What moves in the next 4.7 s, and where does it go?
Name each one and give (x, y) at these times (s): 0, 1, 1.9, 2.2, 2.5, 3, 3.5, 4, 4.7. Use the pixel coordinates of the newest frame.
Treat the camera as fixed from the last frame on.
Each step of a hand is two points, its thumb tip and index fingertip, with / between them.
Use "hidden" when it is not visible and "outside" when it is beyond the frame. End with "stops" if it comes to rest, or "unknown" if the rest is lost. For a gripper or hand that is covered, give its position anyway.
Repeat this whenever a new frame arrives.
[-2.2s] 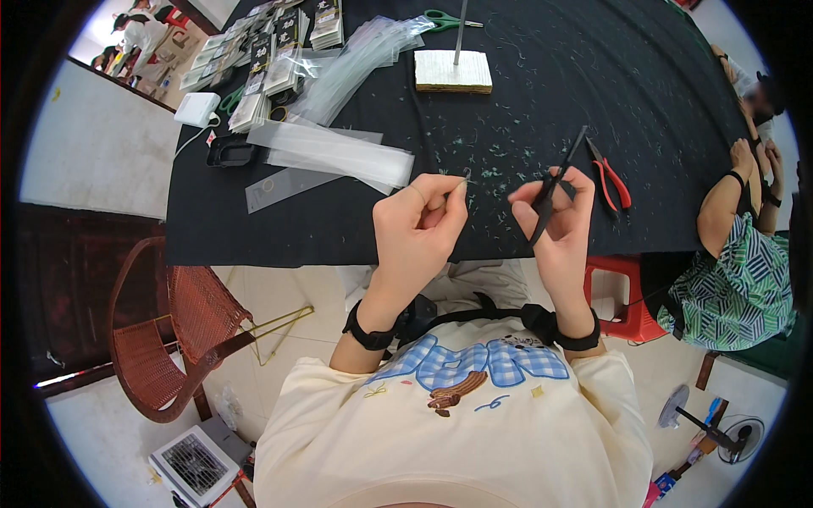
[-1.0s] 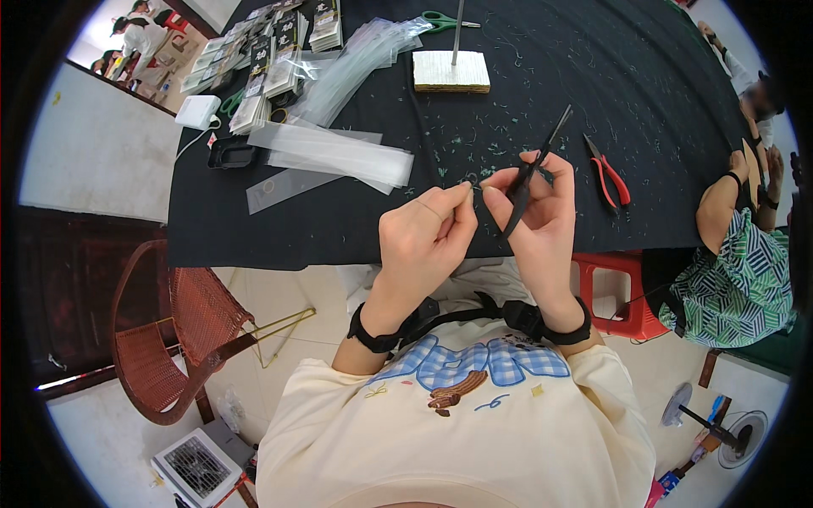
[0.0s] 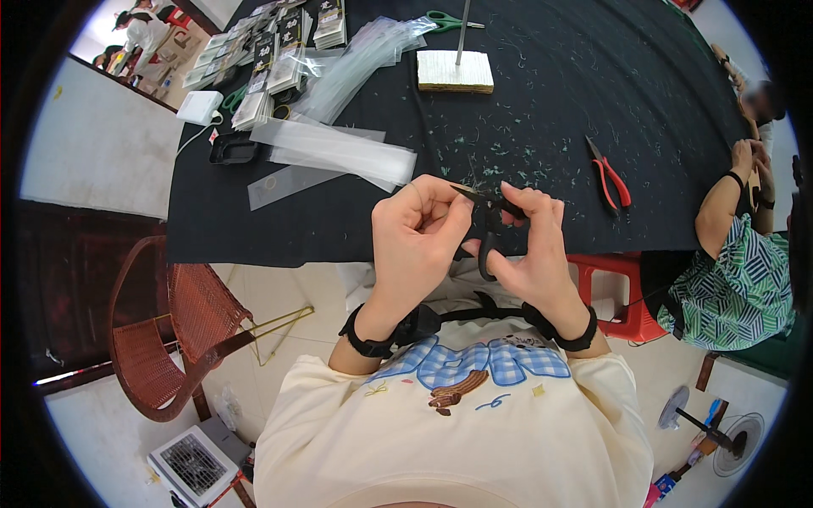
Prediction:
black scissors: (486, 213) (488, 210) (491, 210) (489, 208) (489, 210) (542, 187) (487, 194) (514, 183) (527, 157)
bunch of small fishing hooks with line: (467, 194) (463, 185) (469, 190) (465, 185) (468, 187) (470, 179) (479, 196) (480, 191) (481, 175)
left hand: (466, 199)/(467, 204) (460, 192)/(461, 197) (464, 195)/(464, 201) (462, 192)/(461, 199) (463, 195)/(464, 199) (463, 192)/(462, 194) (468, 207)/(459, 209) (470, 201)/(467, 197) (471, 187)/(475, 179)
right hand: (475, 245)/(504, 185) (484, 237)/(498, 189) (480, 239)/(504, 184) (484, 237)/(501, 189) (484, 233)/(501, 189) (503, 208)/(536, 173) (503, 217)/(496, 166) (499, 205)/(505, 165) (488, 182)/(510, 148)

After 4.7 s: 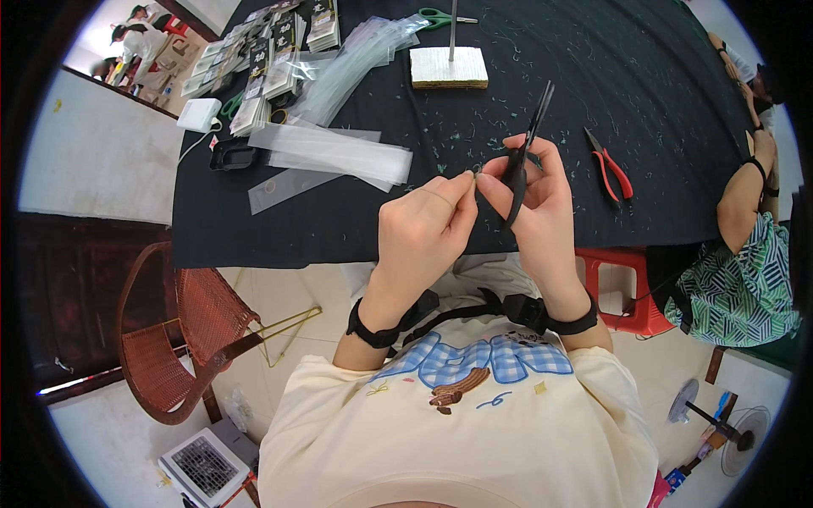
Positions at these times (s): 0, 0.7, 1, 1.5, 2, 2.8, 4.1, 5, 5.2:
black scissors: (523, 152) (547, 156) (537, 165) (514, 165) (542, 193) (495, 204) (492, 206) (567, 198) (556, 173)
bunch of small fishing hooks with line: (476, 173) (469, 175) (467, 173) (471, 174) (468, 181) (470, 187) (468, 186) (470, 184) (476, 194)
left hand: (467, 186)/(470, 177) (462, 189)/(461, 187) (462, 186)/(462, 187) (464, 188)/(462, 188) (460, 184)/(463, 191) (460, 189)/(467, 193) (460, 189)/(463, 196) (459, 192)/(464, 189) (464, 201)/(469, 196)
right hand: (483, 180)/(506, 144) (504, 171)/(529, 140) (495, 182)/(523, 146) (480, 186)/(505, 147) (502, 206)/(538, 160) (488, 228)/(507, 178) (485, 230)/(503, 186) (508, 224)/(536, 177) (497, 207)/(520, 155)

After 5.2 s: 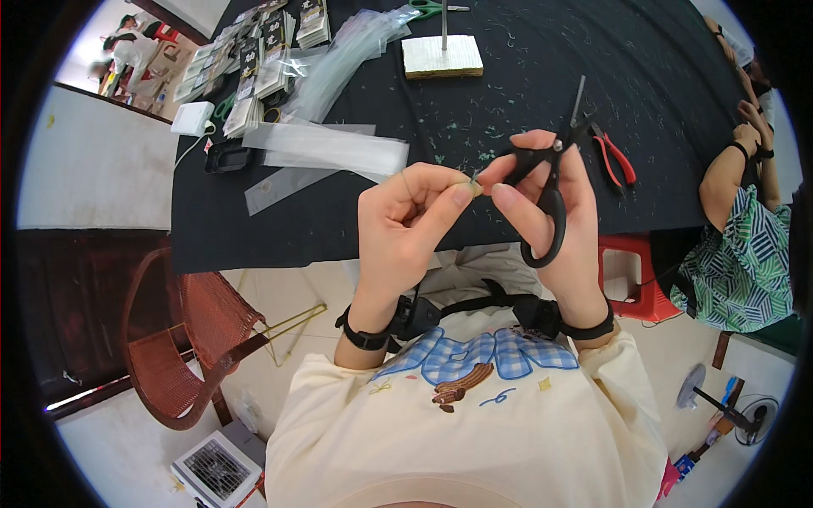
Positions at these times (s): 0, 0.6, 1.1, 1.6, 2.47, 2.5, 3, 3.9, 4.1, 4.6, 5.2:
black scissors: (555, 157) (536, 146) (527, 146) (526, 149) (536, 165) (535, 165) (524, 167) (529, 165) (542, 148) stops
bunch of small fishing hooks with line: (474, 182) (477, 186) (479, 186) (477, 188) (474, 183) (474, 183) (480, 185) (475, 182) (480, 186) (479, 190) (488, 196)
left hand: (461, 189)/(467, 184) (465, 193)/(469, 190) (469, 196)/(472, 196) (467, 198)/(471, 196) (464, 187)/(466, 190) (465, 187)/(467, 191) (471, 192)/(473, 195) (468, 188)/(474, 195) (467, 190)/(478, 202) (466, 198)/(477, 206) (474, 208)/(480, 215)
right hand: (495, 194)/(517, 141) (484, 186)/(498, 137) (485, 186)/(495, 138) (487, 190)/(494, 141) (494, 191)/(518, 141) (492, 191)/(516, 140) (489, 190)/(508, 142) (506, 173)/(526, 137) (549, 161)/(561, 133) (553, 162)/(563, 133) (506, 190)/(496, 177)

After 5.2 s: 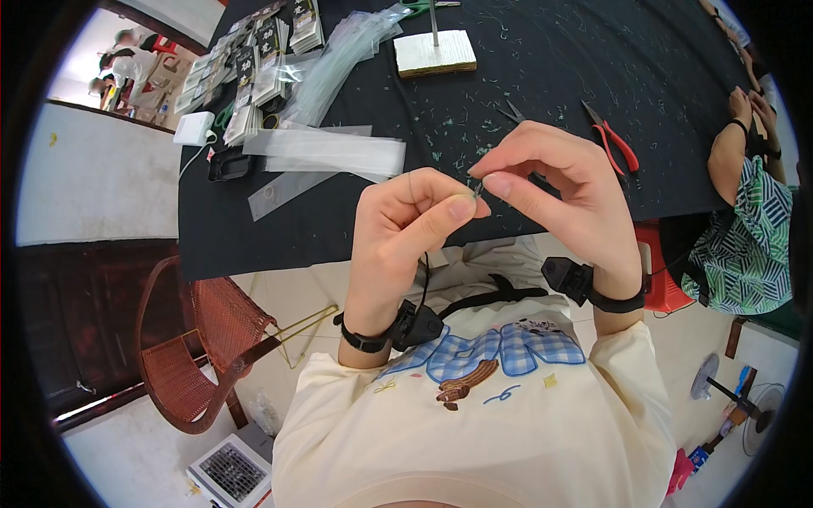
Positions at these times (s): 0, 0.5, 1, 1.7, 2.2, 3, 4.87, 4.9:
bunch of small fishing hooks with line: (478, 189) (482, 186) (486, 171) (481, 94) (486, 21) outside hidden hidden
left hand: (463, 203)/(472, 209) (464, 198)/(473, 200) (474, 182)/(475, 180) (469, 117)/(476, 111) (454, 39)/(458, 26) (396, 19)/(409, 8) (408, 27)/(432, 10) (408, 27)/(433, 10)
right hand: (496, 183)/(486, 169) (502, 187)/(496, 176) (501, 169)/(499, 157) (497, 103)/(485, 100) (503, 15)/(493, 24) outside (348, 137)/(354, 131) (349, 136)/(355, 131)

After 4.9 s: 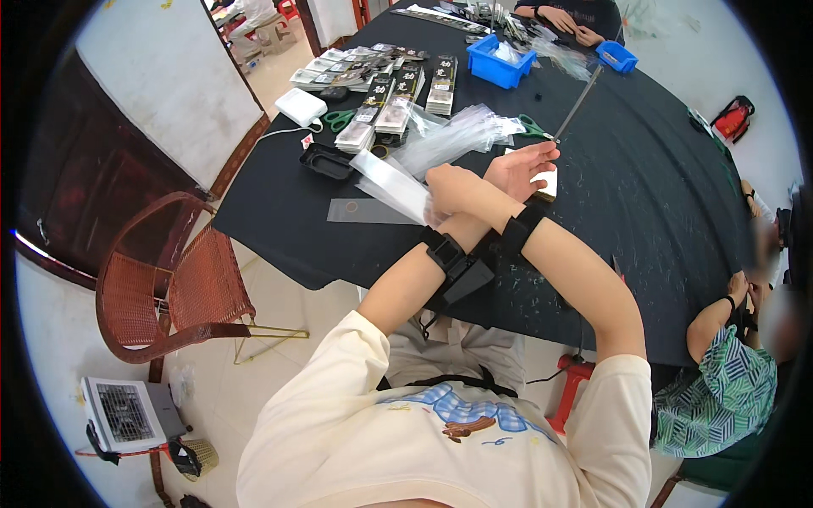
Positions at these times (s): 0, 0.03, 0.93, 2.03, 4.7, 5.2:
single clear plastic sleeve: (394, 213) (394, 213) (453, 127) (508, 97) (624, 34) (597, 50)
right hand: (437, 201)/(442, 199) (437, 201)/(443, 200) (461, 106)/(455, 109) (515, 87)/(495, 79) (599, 59)/(603, 62) (569, 109)/(574, 111)

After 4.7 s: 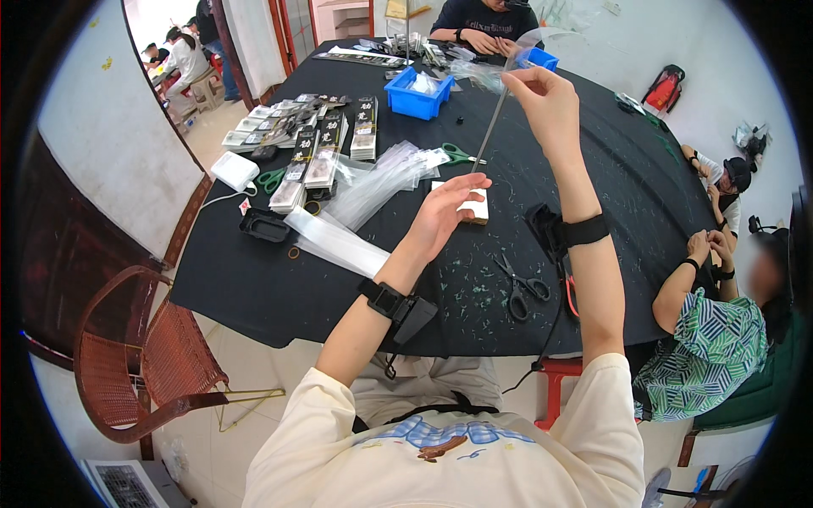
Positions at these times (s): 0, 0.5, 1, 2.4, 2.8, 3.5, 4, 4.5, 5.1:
single clear plastic sleeve: (527, 48) (505, 69) (485, 134) (407, 99) (361, 118) (351, 171) (362, 170) hidden hidden
pile of filled clear plastic sleeves: (380, 182) (380, 182) (380, 182) (380, 182) (380, 182) (380, 182) (369, 183) (361, 190) (364, 189)
right hand: (508, 77)/(513, 79) (486, 133)/(492, 133) (488, 138)/(501, 127) (424, 98)/(418, 101) (386, 112)/(379, 119) (399, 190)/(370, 168) (389, 188)/(373, 164) (387, 200)/(372, 172) (386, 195)/(374, 179)

